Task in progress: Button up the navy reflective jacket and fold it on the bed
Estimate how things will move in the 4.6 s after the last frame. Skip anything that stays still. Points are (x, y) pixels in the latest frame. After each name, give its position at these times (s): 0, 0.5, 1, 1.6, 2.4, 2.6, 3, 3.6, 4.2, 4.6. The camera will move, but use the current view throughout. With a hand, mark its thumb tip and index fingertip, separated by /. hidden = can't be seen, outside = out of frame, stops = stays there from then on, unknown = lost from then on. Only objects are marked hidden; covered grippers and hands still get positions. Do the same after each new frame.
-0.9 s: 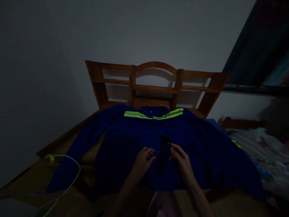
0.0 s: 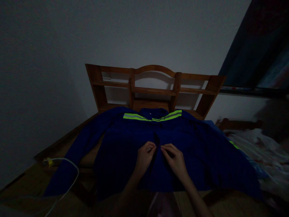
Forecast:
left hand: (156, 146)/(156, 147) (155, 149)/(156, 148) (154, 148)/(155, 147) (155, 146)/(156, 148) (155, 149)/(154, 147) (156, 150)/(154, 147) (158, 152)/(156, 148) (157, 150)/(156, 148) stops

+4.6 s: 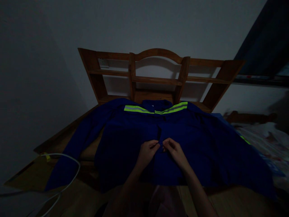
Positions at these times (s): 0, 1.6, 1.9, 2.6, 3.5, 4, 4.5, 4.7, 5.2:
left hand: (160, 144)/(161, 145) (106, 144)/(101, 144) unknown
right hand: (165, 142)/(164, 146) (196, 139)/(201, 136) (211, 145)/(212, 147) (170, 154)/(166, 154) (177, 149)/(178, 147) (174, 151)/(174, 148) (168, 154)/(166, 152) (169, 153)/(165, 155) (167, 152)/(166, 152)

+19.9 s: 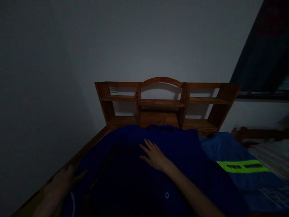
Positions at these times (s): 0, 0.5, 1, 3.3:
navy jacket with reflective stripes: (154, 173) (151, 170) (150, 168) (160, 167)
right hand: (142, 157)/(142, 145) (128, 153)/(129, 144) (141, 177)/(158, 146) (191, 139)/(192, 139)

